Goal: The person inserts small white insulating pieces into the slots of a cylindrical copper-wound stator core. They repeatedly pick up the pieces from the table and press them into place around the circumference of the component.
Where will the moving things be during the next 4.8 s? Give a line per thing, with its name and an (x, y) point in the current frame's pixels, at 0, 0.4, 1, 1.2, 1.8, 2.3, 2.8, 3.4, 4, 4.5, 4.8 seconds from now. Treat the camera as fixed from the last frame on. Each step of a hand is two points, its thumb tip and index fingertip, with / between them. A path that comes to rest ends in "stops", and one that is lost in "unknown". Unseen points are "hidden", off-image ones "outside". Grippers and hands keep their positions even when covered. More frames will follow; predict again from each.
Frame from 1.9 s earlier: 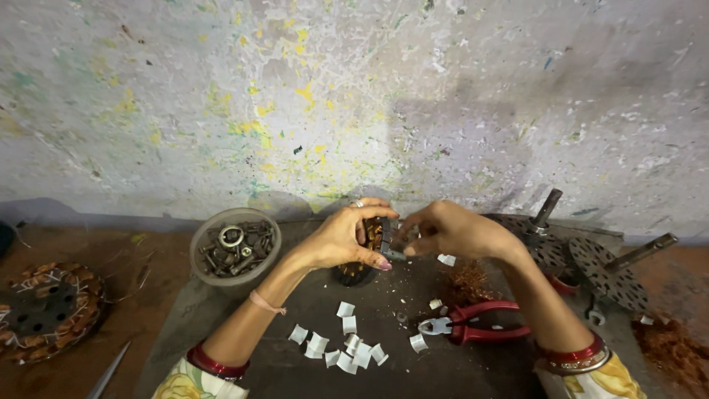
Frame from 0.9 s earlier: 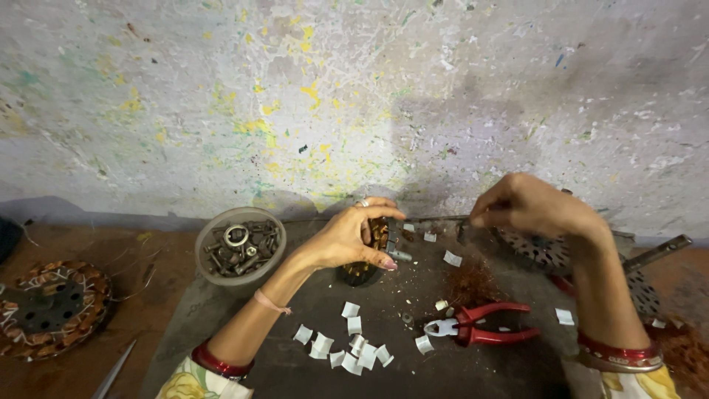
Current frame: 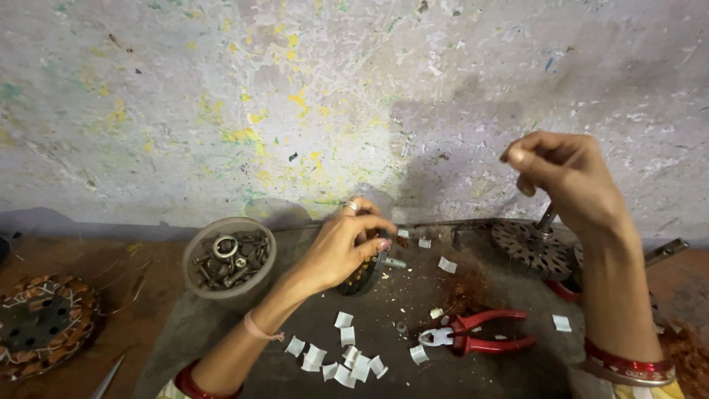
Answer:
left hand: (387, 245)/(389, 233) (375, 237)/(373, 231) (371, 219)/(367, 219) (372, 217)/(368, 219) (377, 275)/(385, 213) (376, 277)/(386, 217) (372, 271)/(384, 232) (359, 229)/(360, 227) (379, 231)/(385, 199) (378, 264)/(382, 211) (378, 263)/(380, 209)
right hand: (512, 158)/(509, 166) (505, 181)/(508, 167) (412, 254)/(372, 240) (403, 247)/(386, 237) (410, 246)/(396, 248) (427, 201)/(423, 204) (419, 198)/(415, 198) (402, 234)/(401, 227) (398, 246)/(395, 243) (400, 255)/(395, 253) (401, 244)/(395, 254)

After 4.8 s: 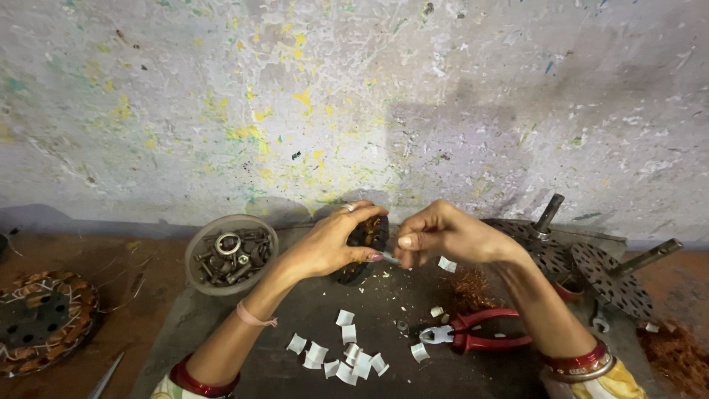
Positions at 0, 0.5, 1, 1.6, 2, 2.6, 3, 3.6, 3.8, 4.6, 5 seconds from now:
left hand: (381, 262)/(382, 208) (379, 276)/(385, 224) (381, 274)/(386, 224) (380, 271)/(384, 220) (381, 273)/(385, 223) (382, 276)/(382, 219) (380, 274)/(385, 222) (380, 275)/(388, 223) (381, 269)/(390, 229) (378, 241)/(374, 235) (381, 233)/(383, 239)
right hand: (403, 243)/(397, 253) (404, 253)/(400, 251) (402, 262)/(403, 266) (401, 230)/(410, 247) (398, 246)/(395, 240) (395, 245)/(389, 245) (442, 259)/(430, 261) (426, 205)/(423, 202) (413, 216)/(407, 214) (408, 237)/(406, 231) (403, 242)/(401, 233)

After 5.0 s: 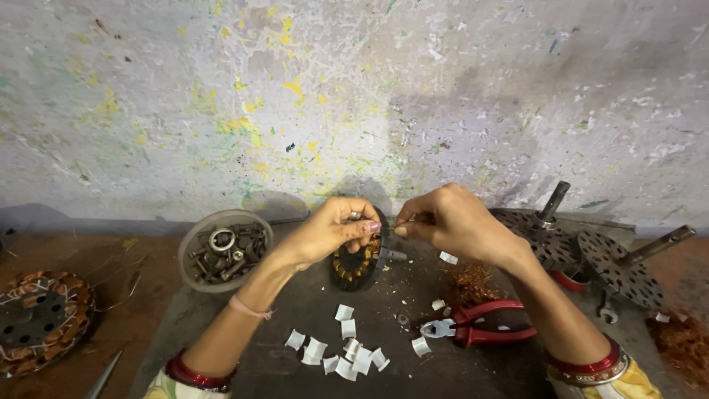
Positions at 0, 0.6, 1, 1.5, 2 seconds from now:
left hand: (379, 227)/(381, 233) (376, 230)/(377, 227) (388, 230)/(396, 214) (377, 262)/(383, 202) (376, 267)/(382, 207)
right hand: (401, 235)/(399, 226) (395, 238)/(390, 230) (383, 251)/(383, 245) (404, 223)/(397, 233) (397, 243)/(394, 232)

